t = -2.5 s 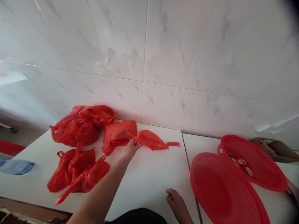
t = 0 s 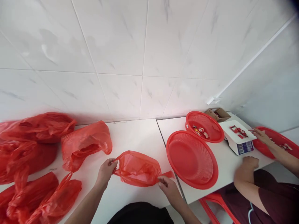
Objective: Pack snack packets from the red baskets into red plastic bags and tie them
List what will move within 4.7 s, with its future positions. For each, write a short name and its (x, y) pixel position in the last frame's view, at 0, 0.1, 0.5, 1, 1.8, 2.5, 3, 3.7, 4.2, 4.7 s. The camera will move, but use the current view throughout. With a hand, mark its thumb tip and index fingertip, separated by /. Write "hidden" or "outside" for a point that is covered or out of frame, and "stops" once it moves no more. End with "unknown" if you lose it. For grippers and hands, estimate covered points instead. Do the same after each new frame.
red plastic bag: (138, 169) (139, 171) (134, 170) (139, 167) (138, 167) (130, 170) (132, 171) (135, 176) (132, 181) (133, 176)
red mesh basket: (192, 159) (192, 159) (192, 159) (195, 159) (195, 166) stops
left hand: (119, 160)/(116, 161) (118, 160)/(115, 165) (112, 160)/(109, 165) (116, 159)/(117, 163) (119, 165)/(119, 162) (107, 170)/(106, 168) (133, 175)/(139, 172) (139, 173)/(137, 171) (140, 169)/(140, 169) (130, 154)/(128, 160)
right hand: (160, 183)/(157, 179) (172, 178)/(171, 178) (179, 176)/(174, 181) (201, 148)/(199, 148) (156, 166)/(153, 159) (156, 172)/(158, 176) (154, 178)/(154, 179) (155, 171)/(156, 173) (152, 177)/(152, 176) (153, 161)/(154, 154)

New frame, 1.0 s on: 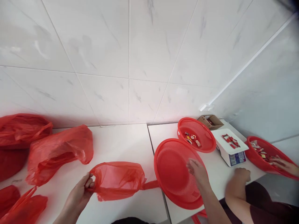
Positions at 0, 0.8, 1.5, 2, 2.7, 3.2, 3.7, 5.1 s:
red plastic bag: (118, 180) (115, 182) (106, 185) (106, 188) (111, 193) (105, 200) (107, 193) (115, 179)
red mesh basket: (180, 173) (172, 192) stops
left hand: (91, 172)/(91, 176) (90, 180)/(93, 175) (76, 187)/(77, 183) (107, 192)/(115, 188) (117, 188)/(116, 185) (118, 183)/(119, 184) (108, 165)/(105, 172) (99, 172)/(95, 165)
right hand: (189, 160)/(188, 159) (137, 181)/(135, 172) (137, 187)/(139, 192) (132, 196)/(132, 197) (135, 186)/(136, 189) (129, 195)/(130, 193) (133, 175)/(137, 165) (153, 185)/(156, 177)

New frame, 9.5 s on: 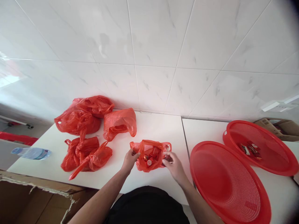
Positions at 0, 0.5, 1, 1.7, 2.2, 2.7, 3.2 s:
red plastic bag: (150, 156) (148, 156) (147, 151) (138, 174) (144, 173) stops
handful of snack packets: (150, 157) (150, 157) (148, 149) hidden hidden hidden hidden
left hand: (141, 153)/(139, 152) (137, 154)/(136, 154) (127, 145)/(127, 145) (142, 158)/(140, 155) (145, 164)/(145, 164) (145, 160)/(145, 160) (143, 161)/(145, 161)
right hand: (164, 159)/(163, 154) (165, 152)/(169, 146) (171, 146)/(173, 148) (138, 160)/(140, 166) (149, 150)/(144, 150) (147, 162)/(142, 159) (150, 159)/(146, 157)

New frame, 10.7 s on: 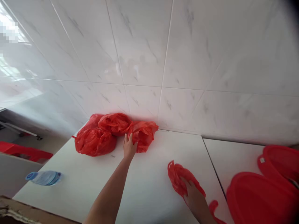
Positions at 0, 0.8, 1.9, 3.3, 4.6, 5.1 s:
red plastic bag: (187, 180) (206, 206) (192, 207) (188, 187) (193, 202) (195, 206)
crumpled red plastic bag: hidden (171, 187) (183, 155) stops
left hand: (136, 142)/(131, 134) (166, 203)/(173, 188) (182, 182)/(181, 169) (183, 194)/(181, 193) (171, 184)/(169, 187) (175, 183)/(175, 188)
right hand: (183, 195)/(180, 177) (211, 203)/(208, 200) outside/(207, 215) (202, 204)/(199, 198) (211, 195)/(210, 194) unknown

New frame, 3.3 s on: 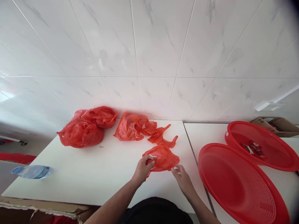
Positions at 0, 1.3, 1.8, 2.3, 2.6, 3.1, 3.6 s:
red plastic bag: (162, 158) (166, 168) (163, 168) (158, 168) (160, 169) (160, 170) (160, 162)
left hand: (155, 162)/(154, 162) (149, 159)/(148, 161) (148, 155)/(149, 159) (155, 168)/(159, 171) (141, 174)/(148, 161) (147, 183)/(154, 171) (149, 167)/(151, 163)
right hand: (172, 168)/(172, 166) (179, 161)/(179, 161) unknown

